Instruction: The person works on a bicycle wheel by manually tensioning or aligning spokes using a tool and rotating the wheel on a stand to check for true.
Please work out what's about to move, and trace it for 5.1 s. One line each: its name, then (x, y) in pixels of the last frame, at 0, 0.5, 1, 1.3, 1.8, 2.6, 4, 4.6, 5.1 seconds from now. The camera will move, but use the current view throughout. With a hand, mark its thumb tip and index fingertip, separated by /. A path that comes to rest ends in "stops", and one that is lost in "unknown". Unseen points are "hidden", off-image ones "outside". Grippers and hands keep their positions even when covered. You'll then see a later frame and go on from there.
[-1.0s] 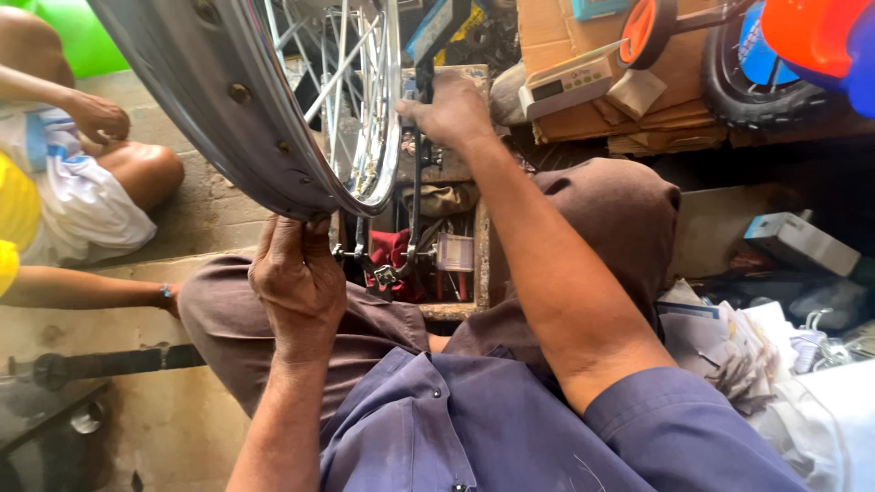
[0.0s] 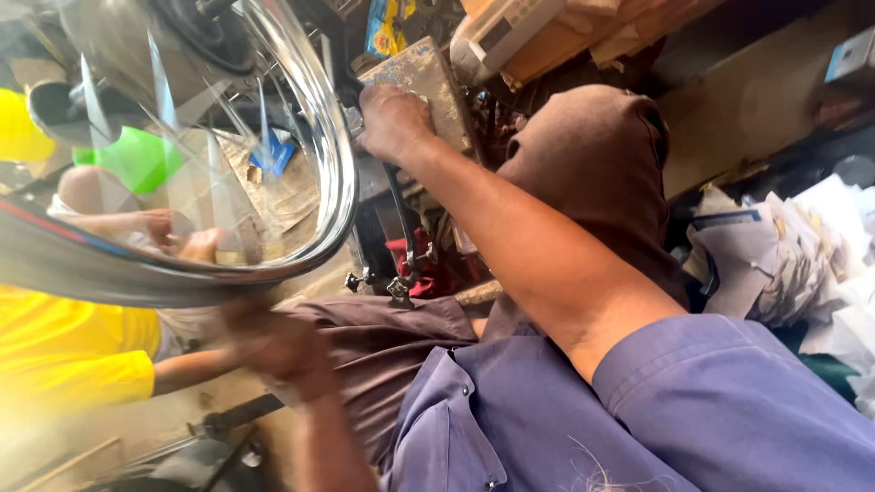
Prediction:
chrome spoked wheel: (178, 144) (180, 121) (192, 117) (198, 113) (198, 113) (197, 113) (215, 110) (205, 114) (206, 114)
left hand: (250, 283)/(238, 257) (351, 258)/(321, 249) (324, 256)/(305, 249) (316, 255)/(300, 238) (308, 257)/(296, 242) (310, 255)/(292, 241) (183, 325)/(144, 289) (217, 293)/(216, 283) (215, 292)/(217, 282)
right hand: (358, 139)/(377, 115) (358, 140)/(371, 117) (361, 140)/(374, 115) (361, 141)/(375, 113) (359, 141)/(375, 114) (357, 142)/(374, 112) (365, 132)/(377, 111) stops

